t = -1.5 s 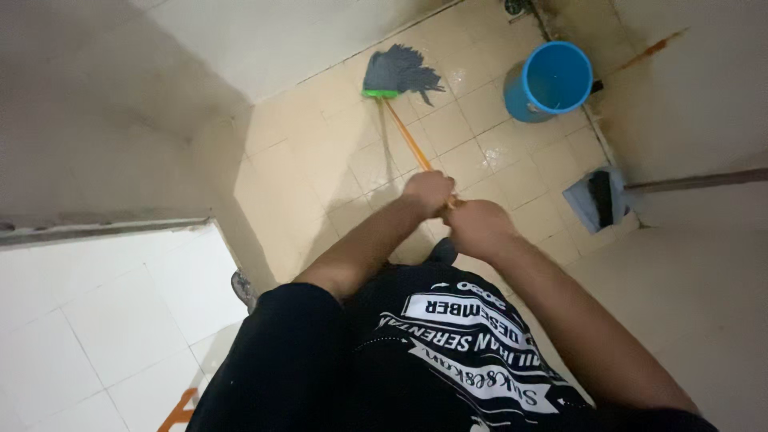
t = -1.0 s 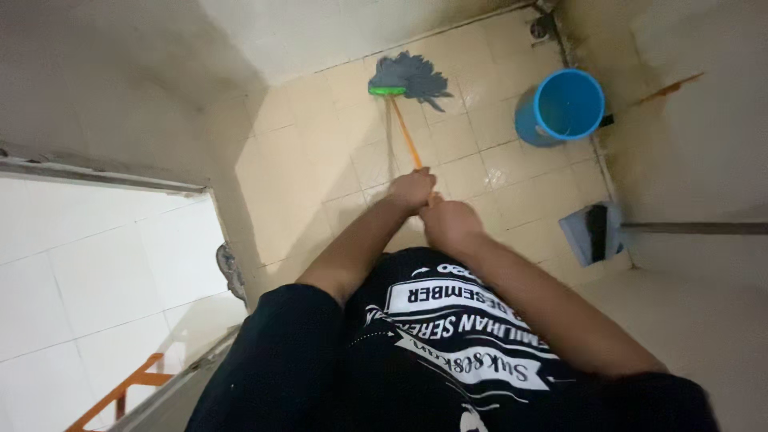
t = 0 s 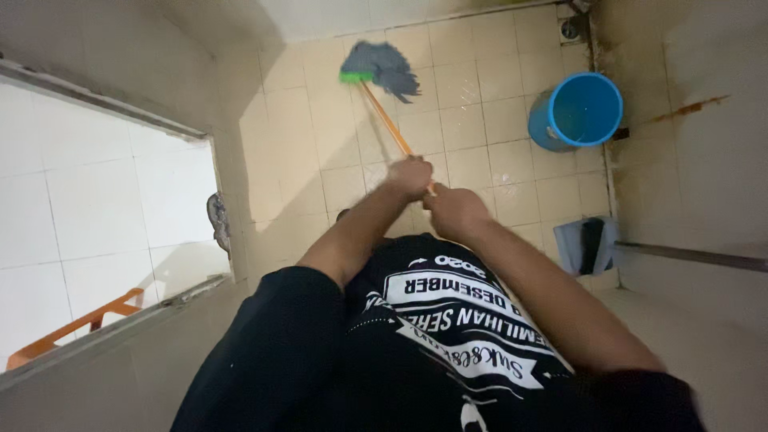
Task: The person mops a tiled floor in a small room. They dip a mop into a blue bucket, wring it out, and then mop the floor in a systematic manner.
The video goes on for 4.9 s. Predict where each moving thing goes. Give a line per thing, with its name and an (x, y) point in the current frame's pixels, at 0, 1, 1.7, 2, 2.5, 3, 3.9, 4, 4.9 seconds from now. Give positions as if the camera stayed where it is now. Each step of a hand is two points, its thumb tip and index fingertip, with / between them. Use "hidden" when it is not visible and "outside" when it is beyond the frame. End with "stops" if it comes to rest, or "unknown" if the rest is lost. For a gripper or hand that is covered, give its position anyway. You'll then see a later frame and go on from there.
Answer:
string mop with orange handle and green clamp: (359, 79) (290, 89) (318, 102) (316, 73) (313, 86) (303, 80) (285, 84) (292, 98) (270, 86)
left hand: (426, 187)/(424, 173) (374, 193)/(364, 178) (386, 194)/(384, 185) (380, 182)/(377, 170) (383, 203)/(383, 181) (376, 195)/(375, 176) (385, 201)/(376, 173) (393, 213)/(383, 184) (370, 170)/(367, 157)
right hand: (438, 212)/(429, 208) (368, 225)/(363, 219) (351, 222)/(365, 220) (349, 216)/(364, 215) (375, 226)/(389, 225) (367, 220)/(390, 222) (379, 219)/(390, 214) (382, 236)/(400, 229) (360, 199)/(377, 200)

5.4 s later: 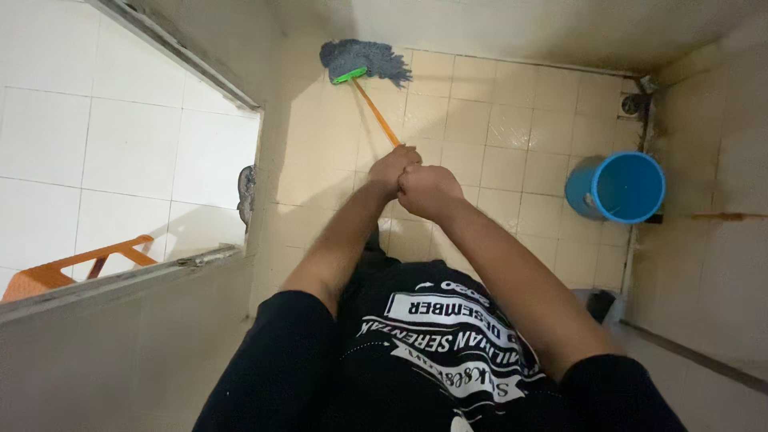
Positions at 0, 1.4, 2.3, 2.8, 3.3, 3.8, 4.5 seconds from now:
string mop with orange handle and green clamp: (352, 76) (414, 89) (417, 84) (397, 78) (421, 74) (471, 84) (423, 75)
left hand: (412, 176)/(413, 166) (490, 208)/(489, 204) (401, 213)/(401, 197) (358, 217)/(353, 212) (355, 210)/(357, 194) (380, 191)/(378, 183) (351, 204)/(349, 189)
right hand: (405, 195)/(411, 196) (508, 220)/(520, 208) (407, 195)/(389, 169) (367, 195)/(366, 182) (371, 188)/(372, 172) (412, 176)/(415, 155) (369, 164)/(381, 167)

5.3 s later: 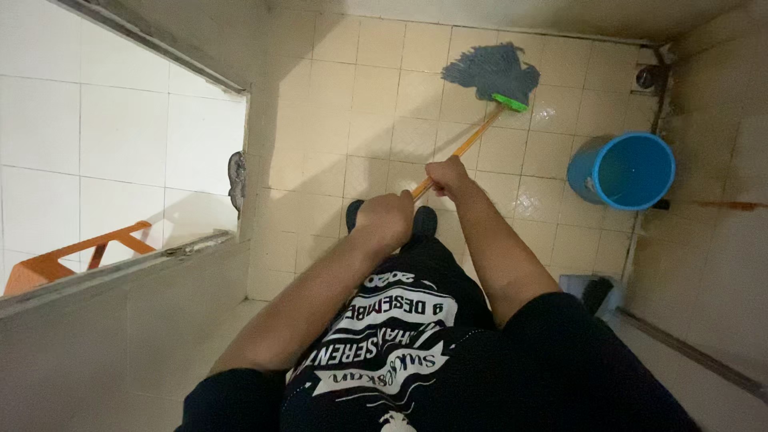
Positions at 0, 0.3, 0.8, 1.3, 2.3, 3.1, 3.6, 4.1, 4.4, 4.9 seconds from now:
string mop with orange handle and green clamp: (508, 103) (474, 99) (381, 84) (394, 79) (510, 109) (391, 63) (264, 52) (254, 64) (303, 59) (427, 53)
left hand: (405, 214)/(402, 206) (377, 218)/(375, 204) (339, 220)/(338, 213) (352, 197)/(352, 195) (421, 202)/(421, 195) (310, 187)/(306, 166) (233, 202)/(224, 178) (227, 202)/(230, 187) (270, 195)/(271, 182) (363, 182)/(364, 168)
right hand: (428, 170)/(434, 173) (405, 167)/(408, 175) (358, 153)/(361, 162) (380, 138)/(375, 149) (437, 172)/(446, 157) (357, 158)/(354, 139) (269, 153)/(268, 146) (270, 166)/(270, 157) (297, 154)/(304, 146) (386, 149)/(388, 138)

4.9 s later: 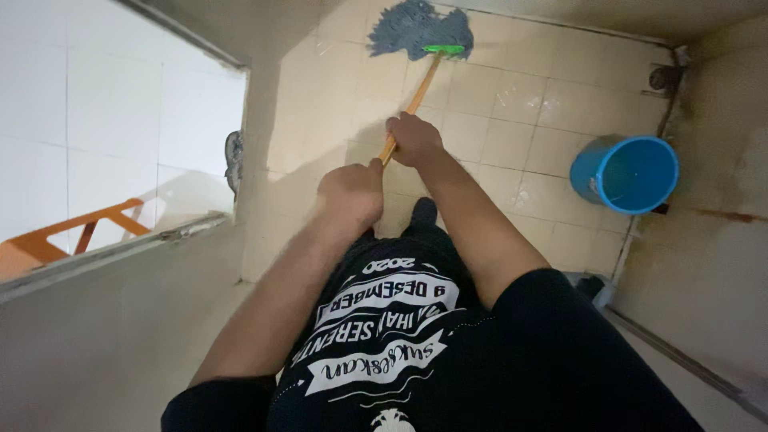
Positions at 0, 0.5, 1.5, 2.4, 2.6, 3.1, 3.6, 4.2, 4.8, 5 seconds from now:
string mop with orange handle and green clamp: (442, 50) (548, 57) (516, 59) (272, 32) (224, 30) (242, 39) (351, 45) (482, 71) (545, 105) (502, 100)
left hand: (369, 186)/(370, 169) (474, 170)/(472, 163) (480, 185)/(461, 192) (289, 172)/(270, 190) (279, 185)/(253, 190) (267, 169)/(268, 151) (339, 182)/(348, 179) (433, 185)/(451, 181) (490, 209)/(496, 209) (469, 220)/(473, 221)
right hand: (391, 147)/(394, 135) (475, 145)/(479, 132) (450, 136)/(464, 119) (293, 130)/(294, 116) (272, 130)/(275, 121) (275, 137)/(281, 130) (347, 144)/(348, 137) (435, 150)/(435, 137) (474, 162)/(485, 150) (451, 174)/(454, 155)

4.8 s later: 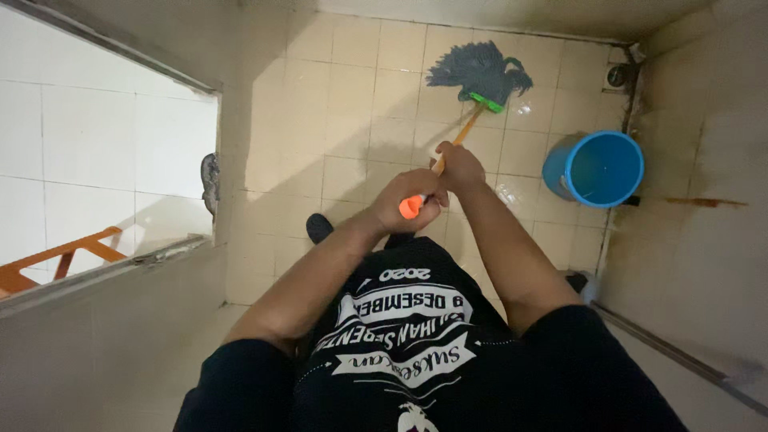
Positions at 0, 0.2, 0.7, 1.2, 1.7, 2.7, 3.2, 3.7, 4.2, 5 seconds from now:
string mop with orange handle and green clamp: (484, 103) (442, 102) (289, 87) (193, 95) (265, 103) (507, 137) (480, 141) (346, 118) (227, 122) (246, 132)
left hand: (436, 206)/(440, 204) (414, 216)/(418, 217) (299, 219)/(304, 214) (220, 224)/(225, 207) (243, 214)/(252, 210) (451, 241)/(458, 241) (438, 239)/(439, 240) (329, 227)/(332, 227) (218, 228)/(224, 224) (194, 200)/(204, 194)
right hand: (432, 165)/(442, 153) (410, 178)/(411, 160) (310, 166)/(307, 156) (241, 174)/(245, 179) (278, 180)/(277, 171) (449, 190)/(455, 186) (426, 184)/(434, 179) (337, 172)/(335, 166) (251, 191)/(248, 178) (249, 184)/(254, 174)

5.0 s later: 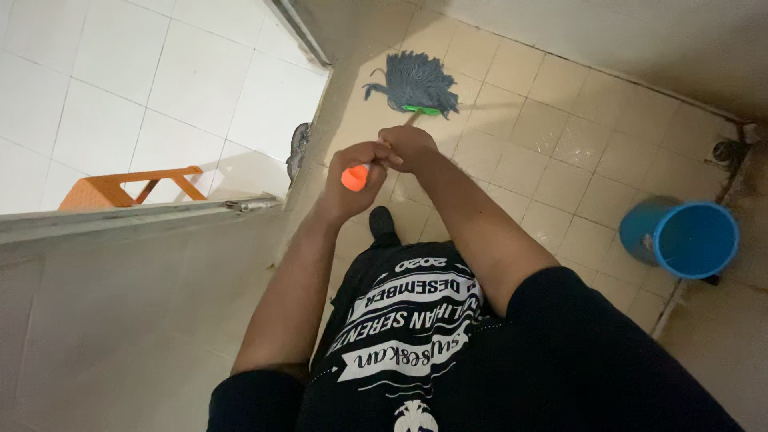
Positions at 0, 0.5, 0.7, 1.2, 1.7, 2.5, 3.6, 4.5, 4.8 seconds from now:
string mop with orange handle and green clamp: (421, 110) (532, 106) (581, 108) (663, 158) (604, 131) (416, 65) (502, 107) (612, 174) (590, 167)
left hand: (380, 162)/(393, 159) (471, 168)/(483, 171) (505, 178)/(518, 173) (594, 211)/(609, 207) (586, 228)/(558, 224) (434, 177)/(417, 185) (496, 157)/(504, 157) (644, 177)/(631, 177) (612, 154)/(574, 166)
right hand: (384, 159)/(390, 150) (458, 150)/(469, 146) (493, 158)/(500, 149) (558, 193)/(568, 182) (526, 177)/(534, 176) (402, 146)/(401, 141) (469, 147)/(472, 141) (556, 161)/(555, 159) (523, 145)/(524, 146)

